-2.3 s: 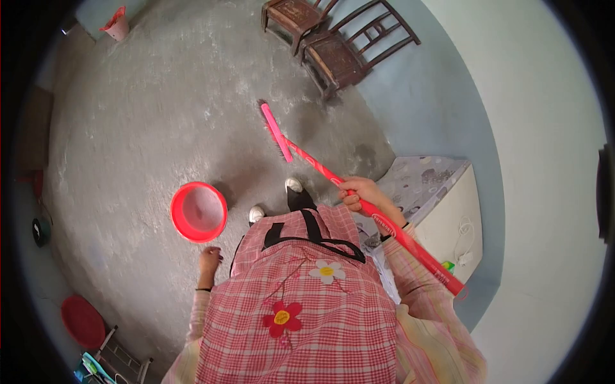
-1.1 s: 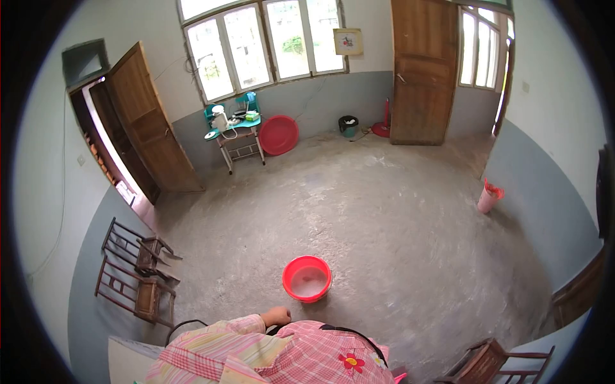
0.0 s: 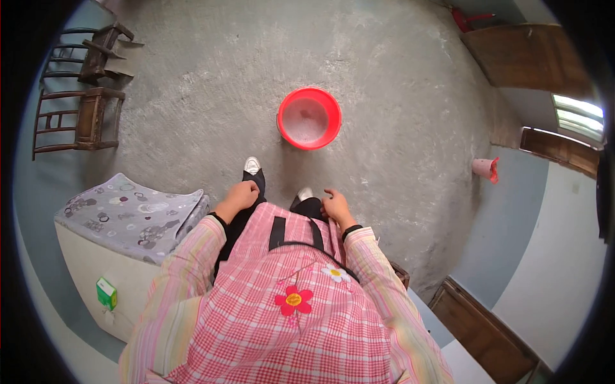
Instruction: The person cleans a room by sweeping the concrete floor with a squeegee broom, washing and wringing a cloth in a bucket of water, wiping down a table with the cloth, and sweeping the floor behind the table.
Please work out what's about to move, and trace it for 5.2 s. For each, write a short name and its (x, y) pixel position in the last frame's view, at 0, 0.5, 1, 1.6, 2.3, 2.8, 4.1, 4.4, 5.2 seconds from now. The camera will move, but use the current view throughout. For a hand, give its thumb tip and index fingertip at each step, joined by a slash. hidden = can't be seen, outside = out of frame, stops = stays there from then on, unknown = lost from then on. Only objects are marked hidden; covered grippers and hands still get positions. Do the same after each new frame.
gray cleaning cloth: hidden hidden (305, 117) (306, 128) (299, 138) (311, 114) (304, 118) (304, 123) (321, 116)
left hand: (256, 193)/(257, 193) (292, 148)/(293, 148) (293, 107)/(289, 116) (302, 113)/(304, 118) (297, 121)/(292, 120) (308, 107)/(305, 113) (301, 117)/(303, 120) (301, 109)/(292, 113) (311, 121)/(309, 126)
right hand: (324, 199)/(325, 190) (300, 125)/(298, 109) (306, 119)/(306, 116) (309, 119)/(314, 123) (308, 133)/(310, 129) (313, 111)/(317, 106) (307, 109)/(308, 116) (316, 114)/(323, 114) (333, 99)/(331, 105)

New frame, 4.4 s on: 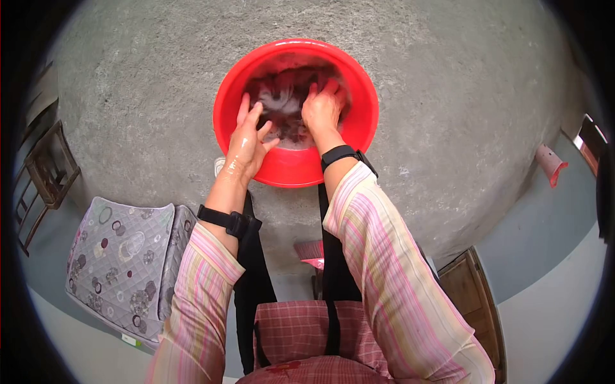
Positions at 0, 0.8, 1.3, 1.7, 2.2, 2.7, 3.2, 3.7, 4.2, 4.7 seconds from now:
gray cleaning cloth: (288, 108) (300, 170) (278, 156) (277, 133) (292, 160) (288, 147) (294, 151) (303, 210) (295, 172) (284, 218)
left hand: (261, 104)/(251, 100) (290, 135)/(289, 144) (274, 141)/(302, 138) (295, 178)/(289, 158) (295, 167)/(315, 170) (301, 187)/(292, 178) (303, 170)/(283, 161) (274, 202)/(326, 205) (318, 188)/(268, 146) (306, 247)/(256, 200)
right hand: (313, 85)/(331, 80) (316, 229)/(317, 215) (306, 106)/(288, 110) (285, 94)/(291, 94) (342, 94)/(315, 91) (287, 96)/(287, 111) (310, 89)/(296, 84) (321, 106)/(306, 125) (282, 107)/(288, 111) (270, 145)/(285, 139)

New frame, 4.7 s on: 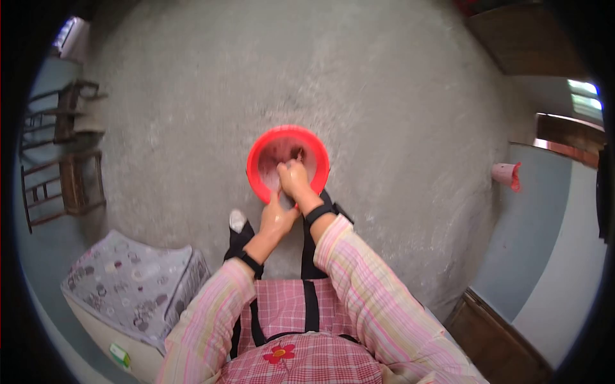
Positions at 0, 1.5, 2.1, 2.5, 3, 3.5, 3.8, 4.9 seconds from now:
gray cleaning cloth: (286, 199) (263, 332) outside outside outside outside (216, 383) (229, 348)
left hand: (297, 207)/(274, 188) outside outside outside outside unknown
right hand: (282, 163)/(286, 167) (315, 256)/(305, 258) outside/(196, 364) outside outside outside/(188, 374) outside/(170, 371) (234, 348)/(232, 332)

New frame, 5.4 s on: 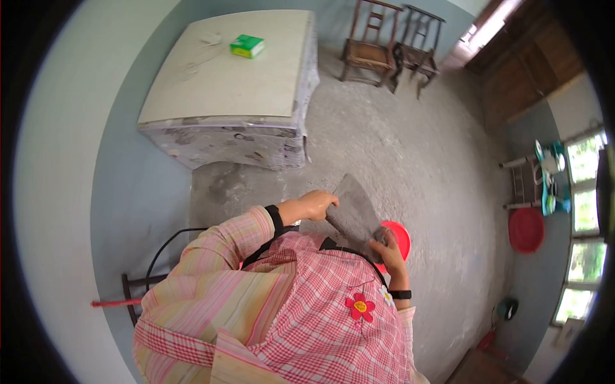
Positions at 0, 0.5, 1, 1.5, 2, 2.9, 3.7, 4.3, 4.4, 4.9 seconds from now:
gray cleaning cloth: (354, 213) (279, 179) (196, 77) (216, 83) (273, 71) (256, 81) (160, 92) (157, 90) (161, 77) (161, 84)
left hand: (323, 219)/(335, 207) (250, 164)/(246, 157) (170, 101)/(168, 88) (196, 172)/(197, 170) (195, 135)/(197, 134) (154, 117)/(156, 117) (147, 128)/(149, 129) (145, 127)/(147, 127) (146, 132)/(148, 133) (147, 127)/(149, 127)
right hand: (371, 242)/(380, 229) (311, 178)/(320, 172) (228, 87)/(227, 77) (202, 95)/(200, 85) (267, 77)/(271, 67) (251, 81)/(261, 73) (142, 105)/(142, 97) (147, 99)/(147, 93) (154, 84)/(154, 75) (150, 96)/(153, 86)

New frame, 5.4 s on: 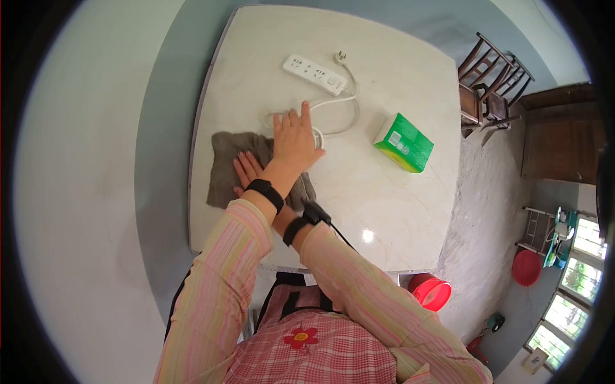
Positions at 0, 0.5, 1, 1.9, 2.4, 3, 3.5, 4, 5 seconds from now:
gray cleaning cloth: (258, 173) (285, 216) (317, 106) (388, 228) (291, 239) (374, 230) (421, 248) (427, 227) (430, 324)
white power strip with cord: (315, 74) (309, 72) (180, 221) (217, 219) (202, 278) (242, 230) (278, 173) (268, 167) (268, 167)
left hand: (317, 144)/(304, 103) (263, 147)/(255, 140) (161, 303)/(161, 311) (156, 329)/(150, 331) (158, 365)/(155, 369) (143, 347)/(134, 348) (259, 277)/(257, 274) (250, 252)/(239, 227) (353, 297)/(355, 283)
right hand: (238, 187)/(238, 160) (258, 239)/(248, 213) (299, 108)/(311, 85) (377, 233)/(388, 212) (267, 267)/(253, 248) (356, 241)/(364, 217) (398, 246)/(415, 229) (418, 228)/(431, 212) (445, 319)/(444, 322)

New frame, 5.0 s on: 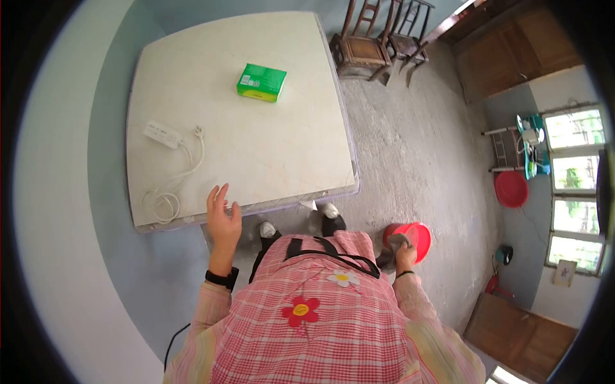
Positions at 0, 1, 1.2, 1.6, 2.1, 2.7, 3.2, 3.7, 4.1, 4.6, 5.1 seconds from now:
gray cleaning cloth: (391, 253) hidden hidden hidden (350, 17) (324, 148) (304, 58) (314, 16) (313, 78) (226, 55) (306, 9)
green tissue pack: (261, 83) (261, 83) (261, 83) (257, 108) (279, 160) stops
left hand: (234, 205)/(225, 187) (291, 71)/(263, 64) (285, 71)/(258, 69) (261, 117)/(249, 106) (313, 197)/(311, 200) (395, 150)/(392, 153) (360, 140)/(354, 143) (334, 118)/(331, 117) (311, 120)/(305, 122) stops
right hand: (404, 242)/(407, 247) (450, 162)/(454, 166) (448, 127)/(452, 129) (413, 80)/(417, 80) (352, 13)/(346, 9) (350, 148)/(336, 152) (313, 60)/(300, 52) (306, 6)/(304, 2) (328, 81)/(318, 85) (229, 58)/(217, 54) (305, 4)/outside

